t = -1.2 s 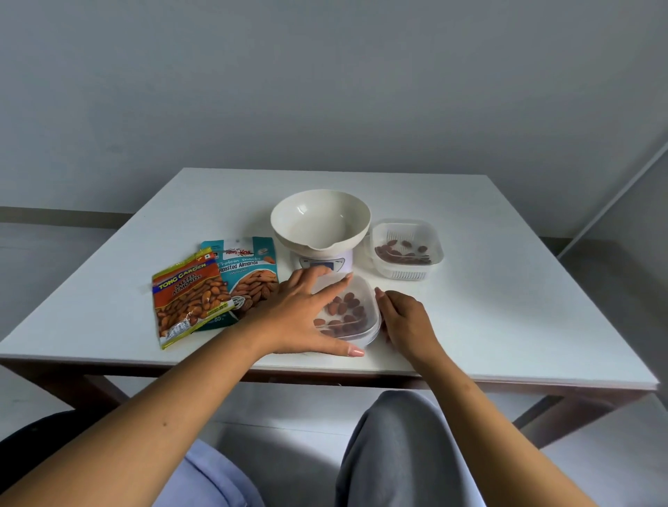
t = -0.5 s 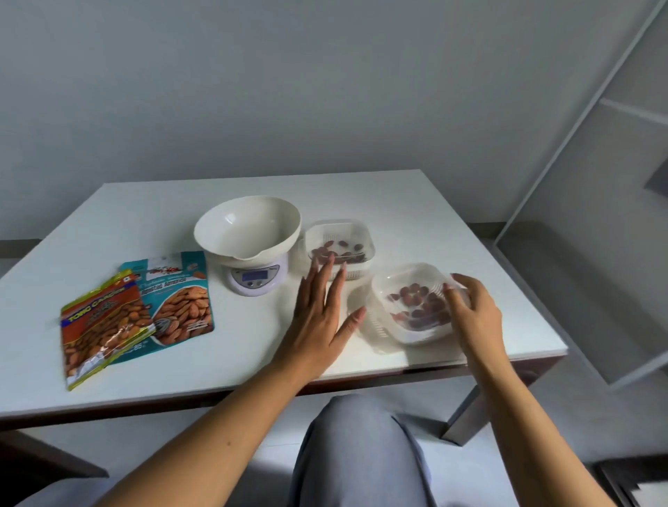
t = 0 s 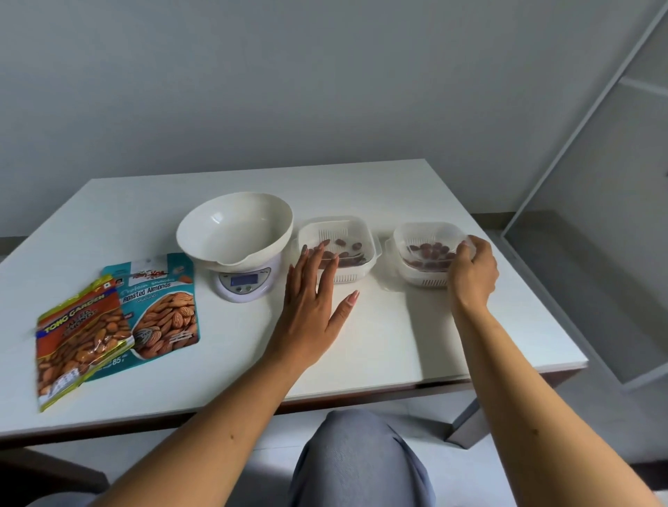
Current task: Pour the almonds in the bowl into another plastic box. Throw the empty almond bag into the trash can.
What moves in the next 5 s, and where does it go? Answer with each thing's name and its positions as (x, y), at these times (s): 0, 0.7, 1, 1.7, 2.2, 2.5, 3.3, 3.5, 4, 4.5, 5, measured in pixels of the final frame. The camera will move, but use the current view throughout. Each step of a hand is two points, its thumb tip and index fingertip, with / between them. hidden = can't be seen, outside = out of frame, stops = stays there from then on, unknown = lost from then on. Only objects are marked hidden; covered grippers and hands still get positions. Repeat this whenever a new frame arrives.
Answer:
pair of orange and teal almond bags: (115, 324) (115, 324) (115, 324) (81, 335) outside outside outside stops
left hand: (353, 291)/(334, 257) (316, 312)/(301, 273) (131, 312)/(93, 292) (53, 359)/(36, 352) outside outside outside outside (205, 316)/(191, 295) (202, 320)/(196, 296) (204, 320)/(192, 288)
right hand: (471, 246)/(471, 237) (375, 253)/(378, 231) (215, 305)/(212, 288) (76, 353)/(121, 314) outside outside outside (15, 377)/outside (246, 320)/(249, 285) (251, 313)/(240, 281) (253, 311)/(273, 276)

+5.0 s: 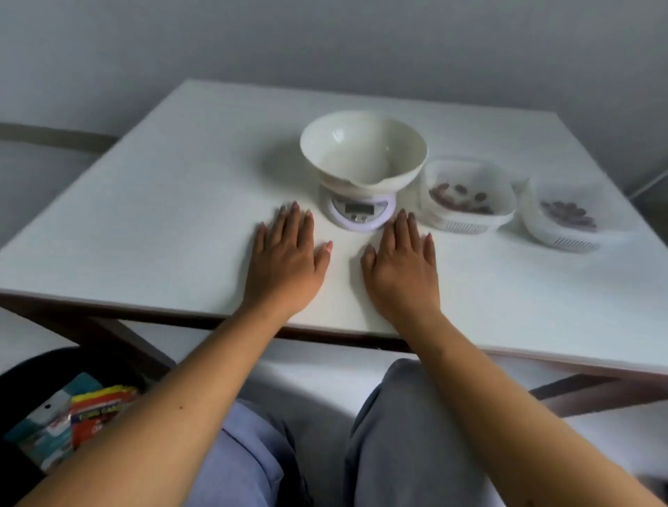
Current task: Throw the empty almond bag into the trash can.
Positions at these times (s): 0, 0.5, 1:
left hand: (327, 243)/(305, 210) (324, 249)/(304, 216) (324, 174)/(294, 153)
right hand: (372, 245)/(394, 213) (371, 252)/(398, 224) (373, 186)/(414, 172)

